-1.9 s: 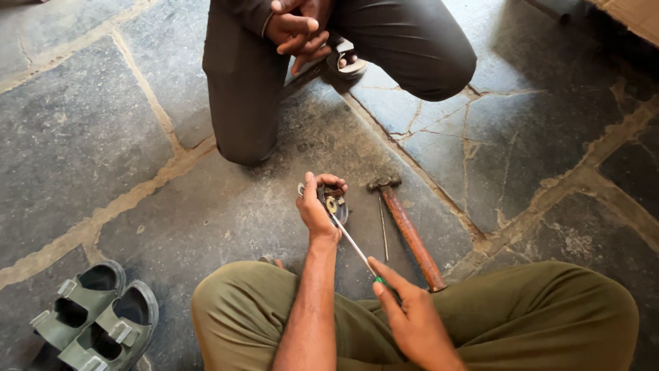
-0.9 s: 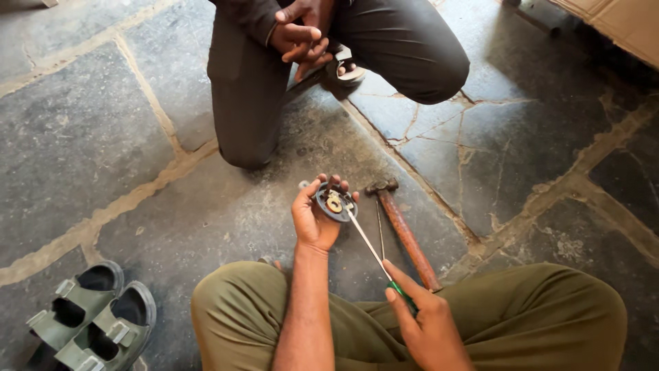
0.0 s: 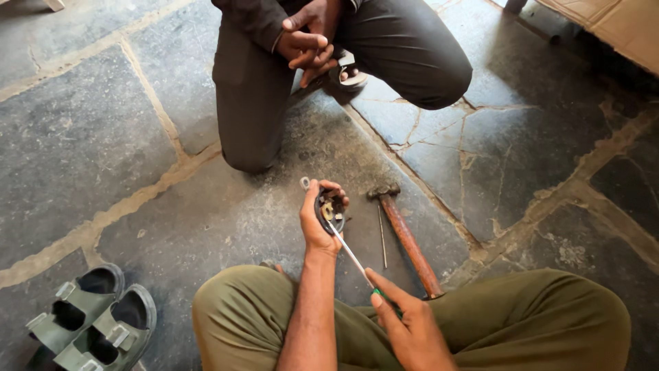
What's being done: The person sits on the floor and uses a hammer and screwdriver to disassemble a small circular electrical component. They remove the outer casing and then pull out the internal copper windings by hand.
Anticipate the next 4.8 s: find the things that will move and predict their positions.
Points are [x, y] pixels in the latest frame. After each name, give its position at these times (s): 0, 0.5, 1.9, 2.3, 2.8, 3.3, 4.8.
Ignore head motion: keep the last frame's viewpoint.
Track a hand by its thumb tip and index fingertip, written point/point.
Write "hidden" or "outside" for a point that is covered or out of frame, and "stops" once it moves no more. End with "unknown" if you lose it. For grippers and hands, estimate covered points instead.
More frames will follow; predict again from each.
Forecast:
round black metal housing: [329, 212] [321, 210] [333, 203] [331, 213] [333, 211] [337, 214] [369, 237]
green-handled screwdriver: [366, 276] [375, 257] [383, 273] [378, 279] [369, 275] [364, 266] [418, 200]
brass washer plate: [327, 211] [320, 212] [332, 205] [330, 213] [330, 211] [335, 214] [370, 236]
left hand: [310, 182]/[329, 187] [295, 192]/[312, 186] [309, 188]/[333, 185] [318, 188]/[334, 189] [318, 187]/[338, 187] [320, 190]/[341, 186] [326, 197]/[385, 187]
right hand: [375, 302]/[371, 273] [379, 285]/[379, 259] [392, 297]/[389, 268] [386, 301]/[382, 271] [379, 300]/[375, 270] [370, 290]/[373, 265] [395, 219]/[412, 206]

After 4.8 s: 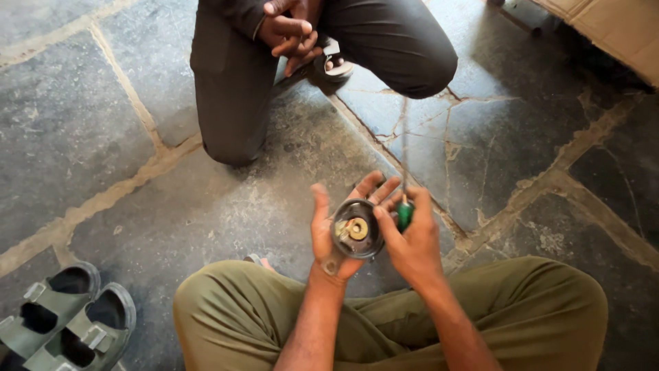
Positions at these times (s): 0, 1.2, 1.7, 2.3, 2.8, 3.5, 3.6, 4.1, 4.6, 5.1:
round black metal housing: [356, 229] [347, 228] [344, 225] [340, 215] [326, 226] [326, 231] [325, 230] [311, 222] [319, 236] [332, 240]
green-handled screwdriver: [405, 191] [401, 301] [401, 296] [389, 285] [399, 299] [404, 296] [401, 294] [390, 291] [404, 296] [418, 295]
brass washer plate: [357, 228] [346, 226] [343, 222] [338, 213] [324, 223] [323, 228] [324, 227] [310, 222] [316, 233] [329, 238]
left hand: [312, 189]/[372, 178] [326, 199]/[365, 189] [333, 204]/[349, 198] [325, 196]/[338, 183] [297, 210]/[331, 190] [313, 217]/[329, 209] [315, 214]/[331, 208] [273, 204]/[307, 185] [290, 223]/[335, 194] [319, 226]/[355, 211]
right hand: [381, 210]/[399, 196] [419, 336]/[415, 298] [420, 328]/[416, 297] [402, 308]/[403, 291] [418, 331]/[414, 299] [425, 325]/[415, 294] [419, 326]/[411, 294] [407, 324]/[401, 287] [429, 331]/[419, 297] [440, 329]/[428, 296]

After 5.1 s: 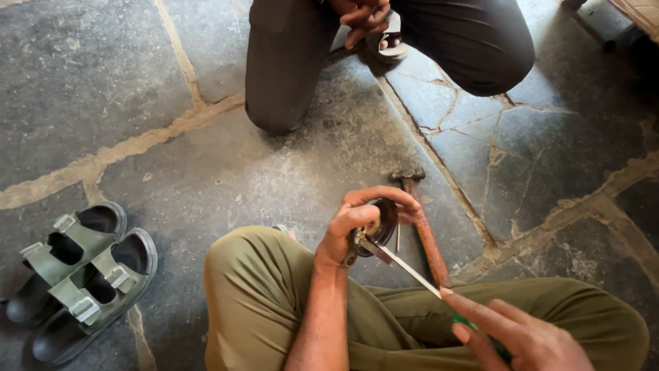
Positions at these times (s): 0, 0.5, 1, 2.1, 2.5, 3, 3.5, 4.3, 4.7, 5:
round black metal housing: [375, 226] [355, 204] [366, 217] [357, 205] [354, 189] [384, 205] [392, 225] [398, 208] [388, 192] [394, 199]
green-handled screwdriver: [438, 295] [411, 279] [430, 295] [439, 259] [427, 204] [428, 202] stops
copper wire coil: hidden hidden hidden [353, 206] [352, 191] [381, 203] [390, 221] [402, 205] [387, 194] [396, 199]
brass washer plate: [372, 224] [352, 203] [363, 215] [358, 196] [363, 181] [396, 196] [412, 211] [450, 212] [465, 213] [470, 225]
left hand: [365, 210]/[402, 201] [339, 180]/[370, 168] [349, 194]/[389, 182] [333, 179]/[367, 168] [328, 152]/[377, 145] [383, 175]/[406, 158] [396, 194]/[406, 186] [402, 205]/[418, 185] [390, 183]/[401, 173] [392, 198]/[408, 178]
right hand: [461, 333]/[451, 299] [426, 316]/[425, 283] [453, 334]/[446, 298] [442, 301]/[451, 276] [435, 228]/[441, 216] [434, 213]/[444, 191] [413, 220]/[416, 205] [425, 218]/[423, 203] [458, 221]/[460, 214] [449, 210]/[455, 193]

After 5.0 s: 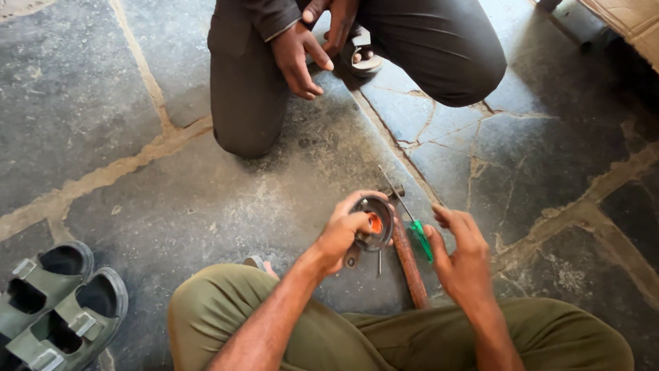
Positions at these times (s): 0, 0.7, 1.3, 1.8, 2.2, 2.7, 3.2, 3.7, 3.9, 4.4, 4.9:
round black metal housing: [372, 223] [382, 247] [379, 247] [379, 246] [376, 247] [376, 251] [380, 245] [378, 248] [376, 242] [375, 247] [375, 241]
copper wire coil: [374, 223] [382, 247] [381, 248] [376, 243] [377, 242] [378, 241] [378, 240] [373, 238] stops
brass washer plate: [452, 244] [463, 283] stops
left hand: [370, 222]/[386, 199] [375, 208]/[395, 209] [378, 209]/[394, 206] [370, 207]/[392, 204] [374, 208]/[392, 204] [374, 207]/[393, 207] [369, 203]/[387, 201] [369, 202]/[386, 200] [365, 199]/[384, 199] stops
right hand: [429, 232]/[434, 213] [385, 261]/[386, 235] [381, 264]/[383, 238] [381, 259]/[379, 242] [381, 258]/[378, 243] [377, 256]/[380, 247] [382, 249]/[382, 242] [379, 249]/[380, 240] stops

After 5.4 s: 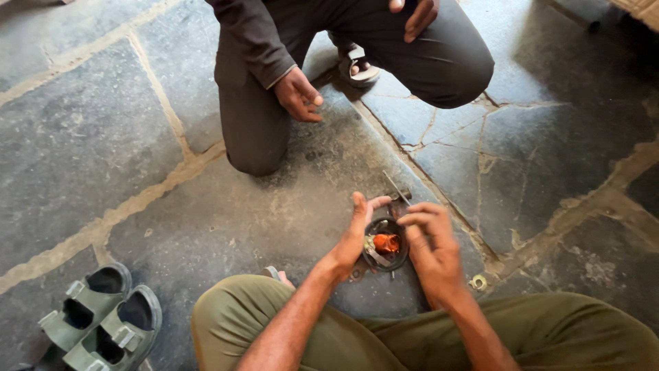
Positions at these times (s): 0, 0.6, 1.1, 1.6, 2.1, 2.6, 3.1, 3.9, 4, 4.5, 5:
round black metal housing: [385, 245] [388, 249] [387, 249] [384, 246] [384, 247] [384, 234] [382, 234] [387, 238] [383, 235] [376, 225] [386, 233]
copper wire coil: [386, 243] hidden hidden hidden [383, 244] [384, 233] [386, 235] [387, 237] [385, 234] [378, 224] [384, 234]
left hand: [354, 197]/[389, 201] [373, 203]/[396, 199] [373, 206]/[394, 203] [369, 204]/[389, 201] [368, 207]/[387, 202] [359, 201]/[386, 190] [363, 203]/[382, 188] [373, 206]/[384, 189] [371, 202]/[380, 189] [357, 191]/[370, 183] [366, 205]/[385, 185]
right hand: [406, 233]/[402, 227] [390, 250]/[388, 241] [389, 251]/[388, 243] [387, 252]/[386, 241] [391, 247]/[390, 240] [403, 245]/[406, 219] [392, 250]/[398, 219] [406, 236]/[404, 228] [413, 231]/[411, 224] [470, 212]/[467, 204] [390, 254]/[391, 216]

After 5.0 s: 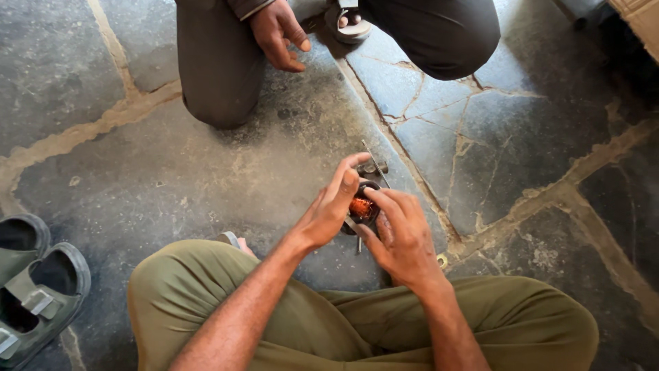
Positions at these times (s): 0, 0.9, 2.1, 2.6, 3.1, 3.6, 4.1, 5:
round black metal housing: [362, 207] [358, 202] [355, 195] [366, 213] [364, 213] [364, 208] [350, 191] [365, 200]
copper wire coil: [360, 207] [359, 202] [358, 198] [363, 219] [364, 219] [372, 220] [426, 230] [370, 215]
left hand: [348, 174]/[365, 156] [341, 168]/[357, 148] [337, 162]/[351, 142] [356, 182]/[367, 158] [358, 182]/[363, 157] [358, 186]/[359, 152] [338, 170]/[338, 132] [377, 212]/[374, 161]
right hand: [363, 229]/[372, 189] [368, 227]/[378, 191] [453, 208]/[461, 190] [361, 235]/[365, 202] [363, 236]/[367, 205] [374, 231]/[378, 213] [436, 242]/[435, 235] [356, 218]/[363, 195]

